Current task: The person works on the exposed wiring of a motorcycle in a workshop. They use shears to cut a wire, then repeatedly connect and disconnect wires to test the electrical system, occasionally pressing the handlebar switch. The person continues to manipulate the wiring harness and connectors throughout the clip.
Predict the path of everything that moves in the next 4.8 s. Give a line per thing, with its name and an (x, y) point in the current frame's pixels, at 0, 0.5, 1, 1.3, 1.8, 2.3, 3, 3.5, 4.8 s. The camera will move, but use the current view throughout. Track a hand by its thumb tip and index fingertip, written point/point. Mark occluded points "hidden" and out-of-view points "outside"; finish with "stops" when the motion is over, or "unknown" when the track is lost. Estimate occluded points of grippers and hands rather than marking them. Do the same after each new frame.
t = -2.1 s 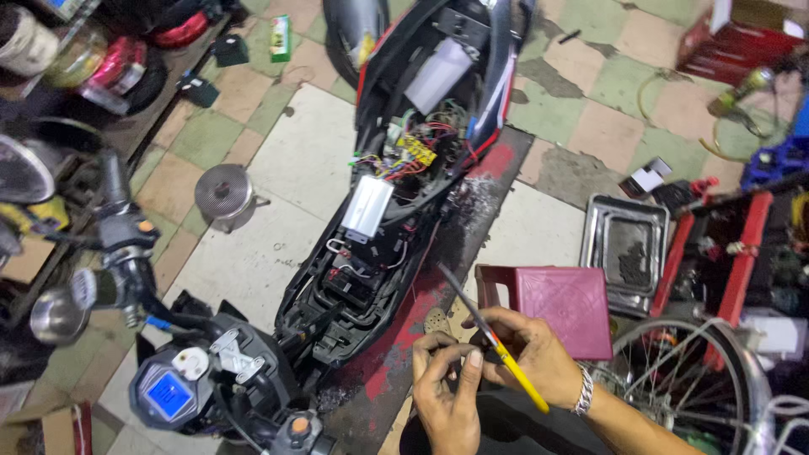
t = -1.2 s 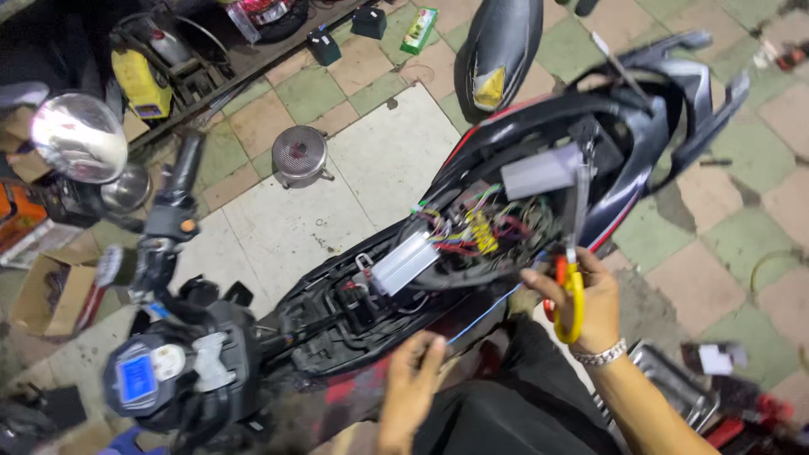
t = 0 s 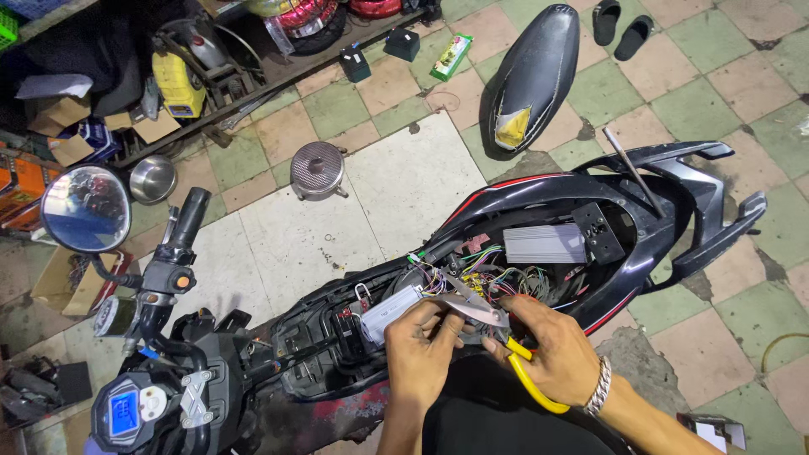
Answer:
shears with yellow and red handles: (506, 335) (513, 333) (514, 333) (514, 334) (520, 340) (530, 345) (636, 294) (707, 201) (710, 184)
thin blue wire: (470, 329) (476, 330) (476, 329) (479, 330) (483, 357) (499, 336) (513, 333) (516, 348) (458, 360)
left hand: (461, 311)/(464, 302) (464, 315)/(468, 309) (470, 317)/(466, 306) (469, 319)/(467, 309) (465, 328)/(477, 324) (508, 332)/(493, 323) (471, 309)/(471, 314) (494, 326)/(491, 323) (450, 366)/(438, 364)
right hand: (489, 347)/(501, 301) (492, 351)/(501, 307) (495, 344)/(507, 306) (499, 344)/(507, 307) (511, 357)/(512, 308) (510, 354)/(514, 320) (591, 302)/(614, 283) (667, 224)/(711, 192) (463, 362)/(470, 347)

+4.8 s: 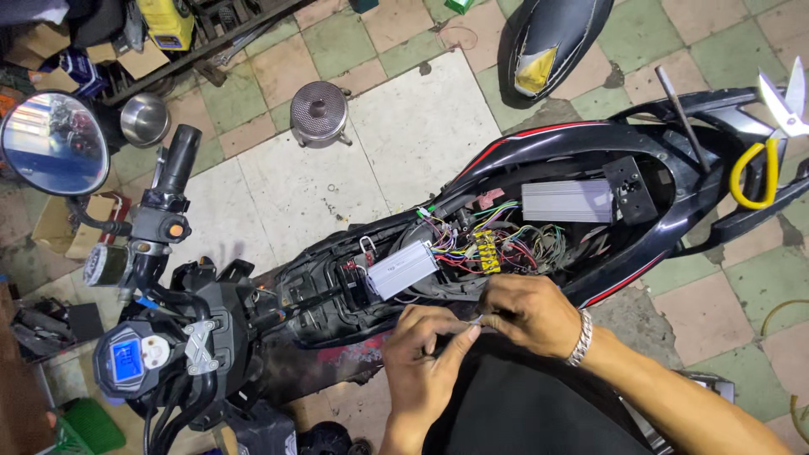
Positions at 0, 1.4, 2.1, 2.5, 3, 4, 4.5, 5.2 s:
thin blue wire: (480, 322) (489, 279) (530, 295) (511, 287) (508, 284) (513, 289) (516, 287) (526, 287)
left hand: (475, 329)/(462, 328) (427, 303)/(426, 307) (454, 292)/(452, 291) (504, 279)/(504, 270) (500, 282)/(500, 274) (501, 286)/(504, 283) (507, 285)/(511, 279) (513, 284)/(510, 272)
right hand: (484, 324)/(491, 308) (571, 241)/(549, 235) (577, 273)/(575, 268) (511, 301)/(508, 300) (512, 295)/(514, 288) (522, 300)/(519, 292) (525, 300)/(524, 292) (535, 300)/(533, 287)

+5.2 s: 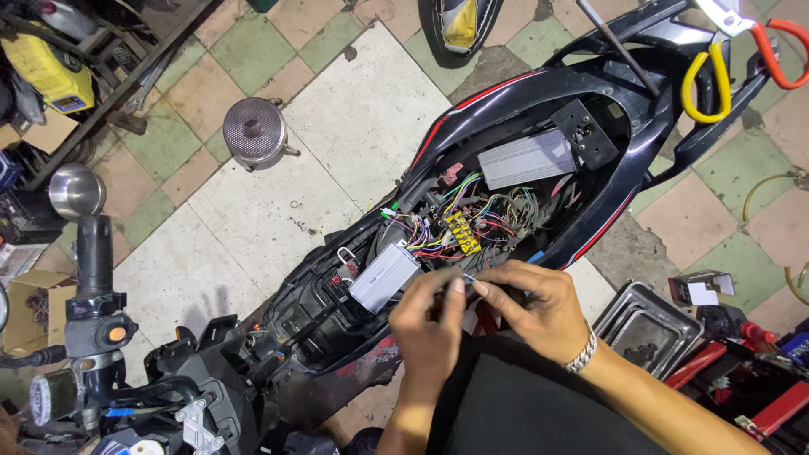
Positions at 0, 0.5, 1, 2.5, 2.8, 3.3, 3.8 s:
thin blue wire: (469, 278) (492, 280) (467, 277) (477, 269) (490, 264) (494, 263) (485, 264)
left hand: (456, 279)/(449, 267) (487, 285)/(487, 279) (460, 278)/(462, 272) (460, 272)/(459, 265) (488, 259)/(487, 250) (493, 261)/(491, 254) (476, 260)/(473, 256)
right hand: (481, 289)/(477, 275) (500, 289)/(495, 286) (473, 282)/(468, 281) (489, 283)/(484, 275) (504, 271)/(496, 272) (500, 268)/(493, 270) (492, 266)/(484, 267)

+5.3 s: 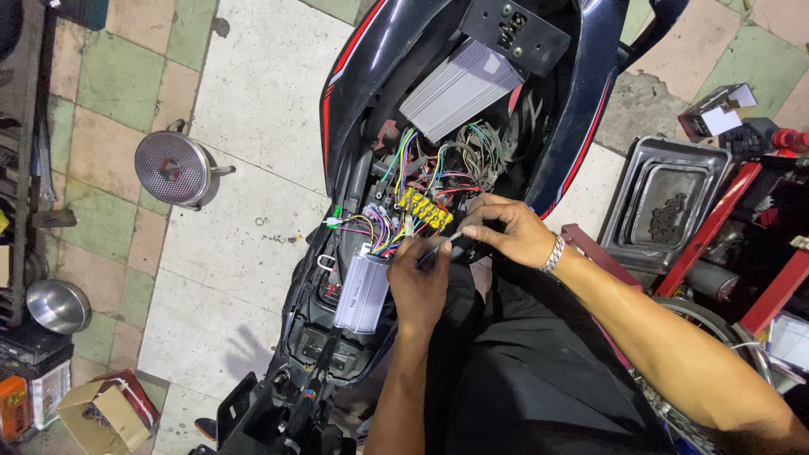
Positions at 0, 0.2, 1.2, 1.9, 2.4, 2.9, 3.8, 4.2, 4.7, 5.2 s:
thin blue wire: (454, 236) (454, 238) (453, 237) (451, 239) (450, 241) (450, 238) (438, 290) (438, 279) (433, 273) (375, 234)
green wire connector: (334, 222) (334, 222) (334, 222) (334, 222) (334, 222) (334, 222) (334, 222) (334, 222) (336, 201) (368, 232)
left hand: (448, 243)/(442, 240) (447, 248)/(441, 244) (446, 245)/(441, 241) (440, 244)/(442, 248) (440, 247)/(445, 250) (439, 245)/(443, 244) (410, 269)/(422, 277) (409, 264)/(418, 268) (332, 199)/(324, 199) (360, 242)/(361, 230)
right hand: (465, 233)/(462, 230) (465, 235)/(461, 231) (465, 235)/(464, 232) (464, 238)/(460, 233) (463, 238)/(462, 234) (462, 238)/(456, 233) (441, 229)/(438, 214) (382, 235)/(384, 230) (388, 224)/(389, 214) (380, 235)/(384, 225)

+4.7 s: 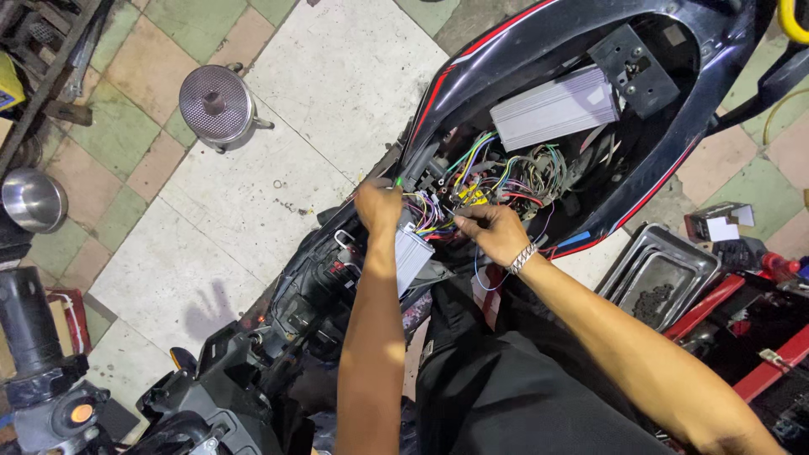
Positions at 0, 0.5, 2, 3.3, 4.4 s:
thin blue wire: (482, 281) (446, 225) (444, 228) (445, 235) (450, 229)
green wire connector: (399, 187) (429, 224) (435, 230) (437, 239) (443, 235)
left hand: (401, 183)/(391, 181) (424, 228)/(427, 218) (425, 238)/(423, 225) (428, 248)/(429, 238) (432, 246)/(433, 235)
right hand: (459, 221)/(459, 214) (453, 227)/(456, 220) (446, 233)/(445, 230) (446, 236)/(447, 232) (454, 230)/(455, 231)

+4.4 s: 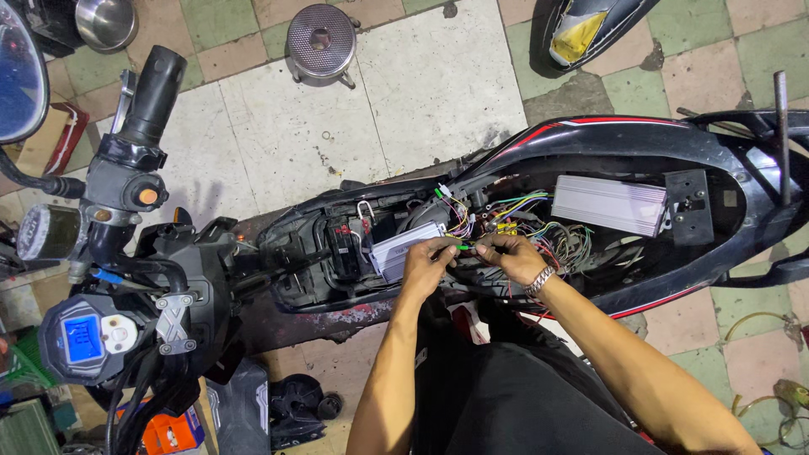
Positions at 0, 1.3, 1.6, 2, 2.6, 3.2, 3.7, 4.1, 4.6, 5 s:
green wire connector: (464, 248) (467, 252) (466, 253) (466, 241) (467, 243) (469, 245) (470, 246) (470, 247) (476, 239) (471, 231)
left hand: (455, 249)/(459, 241) (467, 253)/(466, 246) (467, 251)/(465, 245) (460, 250)/(458, 234) (459, 246)/(463, 237) (461, 247)/(465, 237) (462, 248)/(465, 241) (462, 249)/(464, 242) (457, 252)/(455, 235) (295, 170)/(260, 143)
right hand: (478, 248)/(475, 251) (480, 252)/(483, 247) (477, 255)/(481, 251) (490, 247)/(490, 240) (483, 250)/(484, 243) (484, 250)/(485, 244) (484, 249)/(482, 246) (481, 251)/(480, 249) (479, 258)/(484, 244) (473, 241)/(478, 232)

